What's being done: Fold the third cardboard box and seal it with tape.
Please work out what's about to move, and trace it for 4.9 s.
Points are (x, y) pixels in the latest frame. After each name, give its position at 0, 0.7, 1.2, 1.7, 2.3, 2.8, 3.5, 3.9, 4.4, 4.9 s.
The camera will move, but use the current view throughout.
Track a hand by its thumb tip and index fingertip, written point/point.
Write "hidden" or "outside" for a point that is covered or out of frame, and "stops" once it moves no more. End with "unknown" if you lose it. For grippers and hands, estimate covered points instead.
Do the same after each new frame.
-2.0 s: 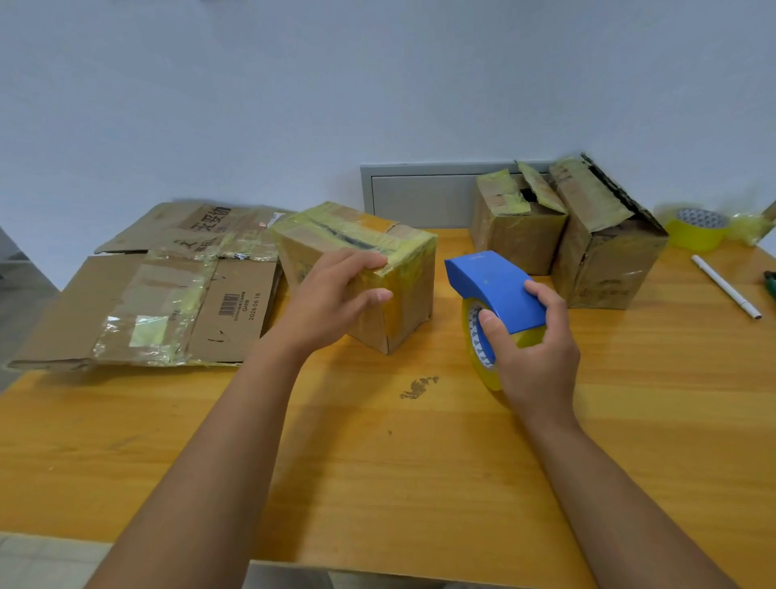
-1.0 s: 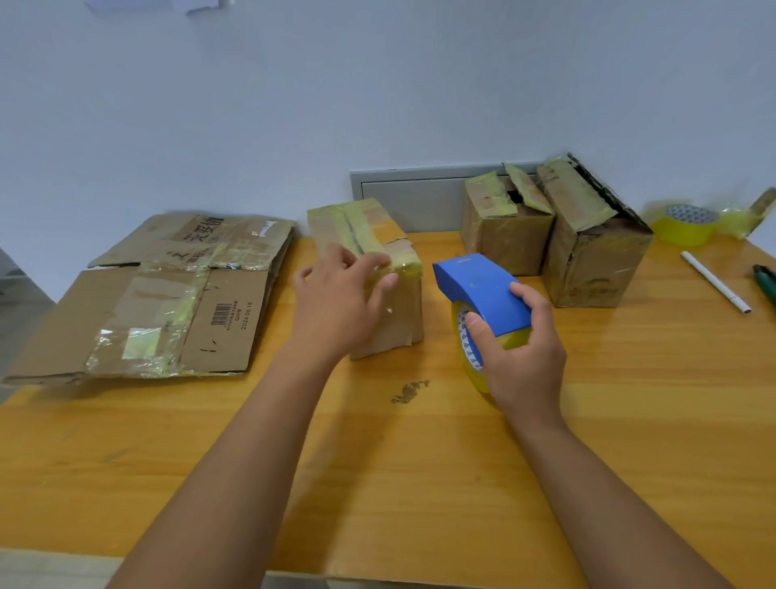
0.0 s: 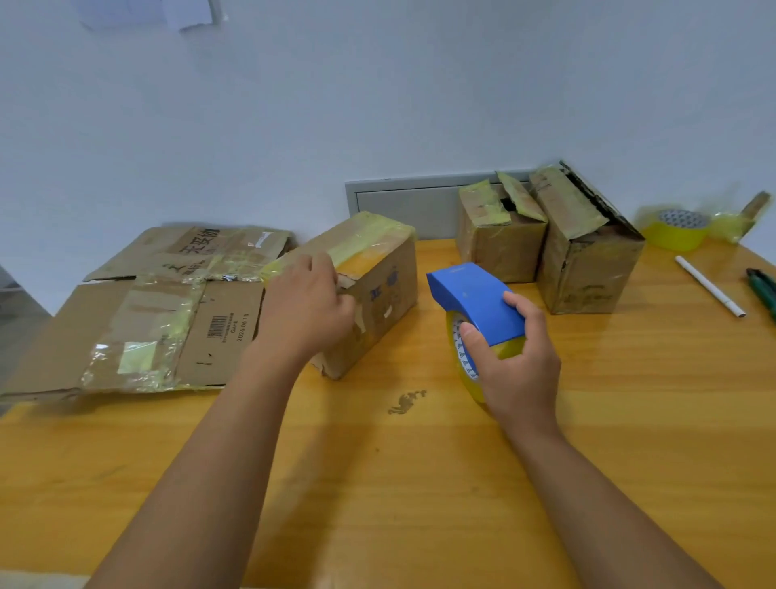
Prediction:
small taped cardboard box: (352, 289) (339, 292) (339, 296) (344, 287) (362, 306) (372, 301) (374, 302) (363, 312) stops
blue tape dispenser with yellow tape roll: (480, 327) (482, 328) (484, 327) (481, 326) (481, 328) (479, 331) (477, 329) (513, 314) (439, 301) (440, 302)
left hand: (343, 290)/(329, 279) (354, 291)/(331, 264) (429, 294)/(372, 271) (378, 294)/(368, 265) (338, 319)/(356, 301) (332, 310)/(349, 291) (338, 306)/(352, 294) (337, 323)/(338, 303) (325, 222)/(356, 270) (341, 260)/(355, 304)
right hand: (465, 326)/(502, 295) (466, 327)/(503, 296) (471, 326)/(506, 294) (465, 326)/(503, 297) (468, 327)/(503, 295) (469, 326)/(503, 294) (470, 324)/(501, 294) (513, 307)/(545, 272) (498, 281)/(492, 229) (497, 282)/(485, 231)

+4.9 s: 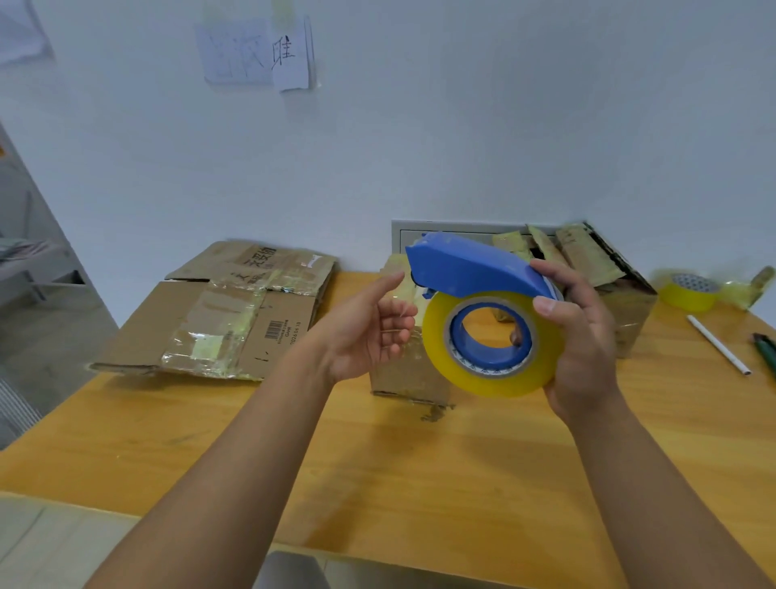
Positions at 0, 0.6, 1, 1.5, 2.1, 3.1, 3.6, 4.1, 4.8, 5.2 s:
small taped cardboard box: (407, 334) (407, 334) (407, 334) (407, 334) (407, 334) (410, 329) (402, 312) stops
blue tape dispenser with yellow tape roll: (490, 316) (487, 327) (519, 331) (528, 346) (523, 326) (513, 348) (478, 349) (513, 367) (521, 391) (507, 344)
left hand: (410, 278)/(416, 314) (387, 308)/(398, 313) (365, 283)/(358, 297) (373, 308)/(358, 324) (371, 295)/(343, 265) (388, 345)/(379, 317) (413, 349)/(393, 312) (418, 338)/(393, 317) (425, 322)/(399, 315) (424, 327)/(396, 310)
right hand: (537, 303)/(529, 266) (515, 320)/(507, 277) (543, 319)/(532, 277) (544, 334)/(528, 291) (538, 304)/(523, 271) (539, 325)/(524, 301) (496, 332)/(497, 309) (520, 353)/(527, 321) (502, 353)/(506, 345) (505, 316)/(522, 301)

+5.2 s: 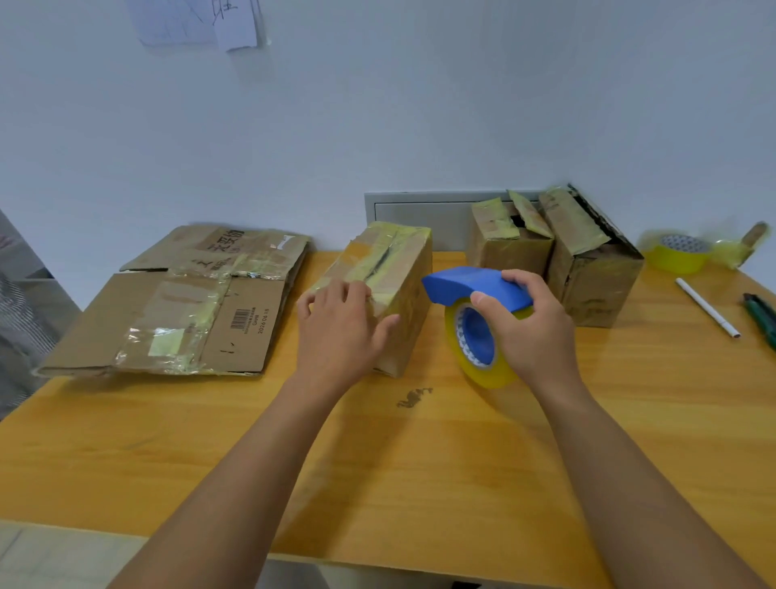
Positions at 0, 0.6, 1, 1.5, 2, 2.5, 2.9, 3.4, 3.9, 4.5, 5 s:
small taped cardboard box: (376, 293) (362, 283) (364, 284) (366, 285) (369, 286) (372, 288) (371, 286) (368, 288) (370, 285) (340, 287) (336, 289)
left hand: (394, 309)/(365, 291) (391, 295)/(371, 297) (391, 296)/(377, 291) (397, 284)/(377, 288) (408, 290)/(377, 292) (392, 290)/(384, 283) (394, 289)/(385, 281) (366, 303)/(370, 279) (374, 295)/(375, 271) (390, 300)/(382, 270) (373, 293)/(376, 270)
right hand: (480, 292)/(499, 274) (459, 311)/(489, 288) (459, 314)/(491, 290) (461, 316)/(492, 292) (460, 315)/(491, 291) (461, 317)/(493, 292) (463, 317)/(493, 293) (462, 317)/(491, 292) (462, 317)/(495, 294) (471, 314)/(506, 293) (465, 317)/(499, 294)

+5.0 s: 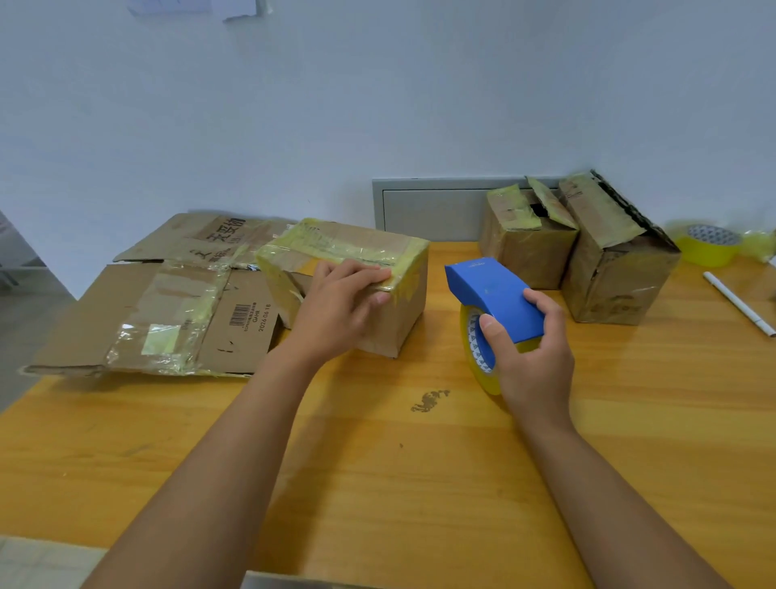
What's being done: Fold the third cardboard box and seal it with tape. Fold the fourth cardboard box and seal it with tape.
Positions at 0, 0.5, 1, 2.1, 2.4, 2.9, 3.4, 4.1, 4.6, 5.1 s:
small taped cardboard box: (346, 285) (345, 284) (341, 284) (369, 269) (398, 265) (425, 255) (437, 243) (457, 230) (467, 235) (467, 235)
blue tape dispenser with yellow tape roll: (496, 321) (496, 321) (497, 322) (496, 308) (548, 338) (569, 348) stops
left hand: (386, 289)/(389, 264) (394, 293)/(392, 267) (406, 284)/(392, 277) (358, 281)/(358, 260) (401, 279)/(397, 258) (428, 271)/(433, 245) (437, 259)/(433, 233) (445, 253)/(443, 209) (244, 364)/(241, 321) (204, 377)/(215, 343)
right hand: (488, 317)/(524, 291) (489, 318)/(524, 291) (491, 318)/(525, 291) (490, 312)/(513, 285) (508, 347)/(518, 315) (483, 338)/(501, 299) (454, 273)/(458, 234) (458, 260)/(473, 214) (295, 380)/(306, 343) (299, 383)/(309, 356)

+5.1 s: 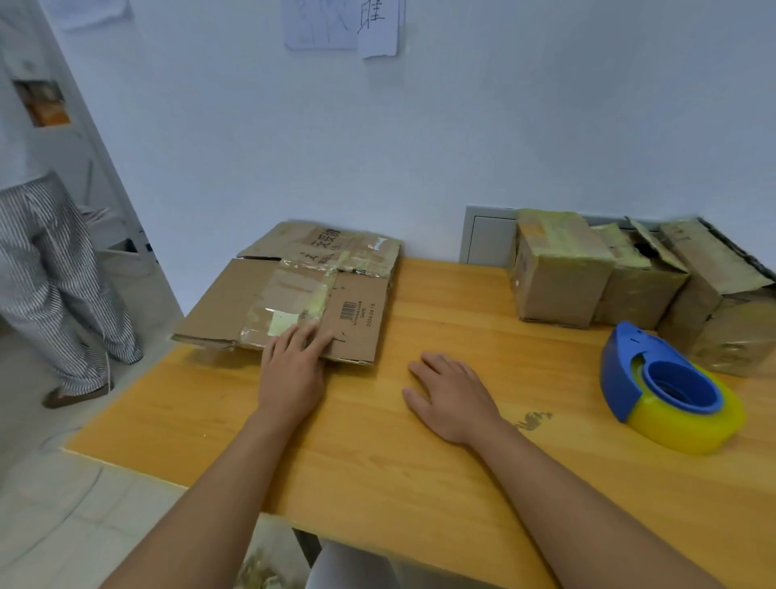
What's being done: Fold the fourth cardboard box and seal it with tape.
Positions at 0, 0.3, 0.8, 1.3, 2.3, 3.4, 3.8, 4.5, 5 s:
large cardboard box with black Chinese print: (301, 295) (300, 287) (350, 211) (415, 219) (480, 376) (522, 388) (522, 385) (539, 399) (518, 397)
left hand: (315, 368)/(326, 339) (316, 350)/(325, 330) (260, 251)/(268, 249) (203, 225)/(213, 231) (352, 274)/(289, 238) (468, 341)/(401, 289) (460, 341)/(409, 290) (461, 336)/(420, 308) (451, 319)/(351, 263)
right hand: (406, 385)/(410, 362) (408, 384)/(411, 362) (443, 336)/(452, 288) (533, 286)/(611, 220) (700, 324)/(766, 242) (720, 371)/(742, 280) (677, 361)/(685, 304) (759, 358)/(736, 334) (691, 342)/(759, 288)

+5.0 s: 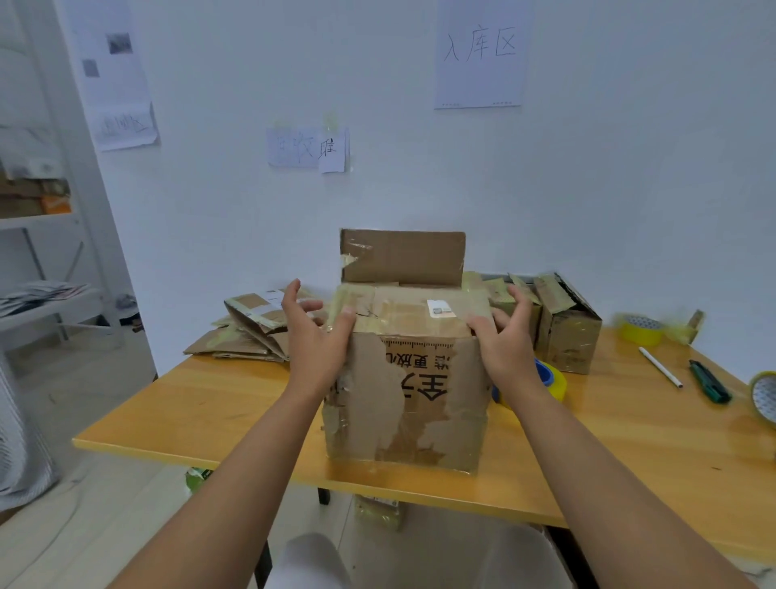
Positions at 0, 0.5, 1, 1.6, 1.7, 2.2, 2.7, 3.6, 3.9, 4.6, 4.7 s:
large cardboard box with black Chinese print: (406, 367) (407, 365) (405, 360) (405, 369) (405, 369) (406, 322) (405, 310) (393, 353) (392, 323) (389, 358) (390, 358)
left hand: (350, 303)/(299, 278) (354, 299)/(333, 262) (370, 259)/(339, 220) (388, 319)/(361, 284) (390, 332)/(361, 292) (358, 279)/(341, 266) (352, 303)/(328, 286) (342, 371)/(330, 352) (303, 345)/(329, 345) (346, 421)/(339, 387) (353, 404)/(344, 385)
right hand: (472, 312)/(504, 286) (467, 317)/(455, 309) (469, 320)/(450, 313) (469, 313)/(466, 294) (467, 310)/(467, 294) (477, 270)/(471, 295) (469, 300)/(474, 321) (484, 327)/(450, 344) (485, 330)/(451, 351) (433, 413)/(444, 394) (430, 411)/(445, 387)

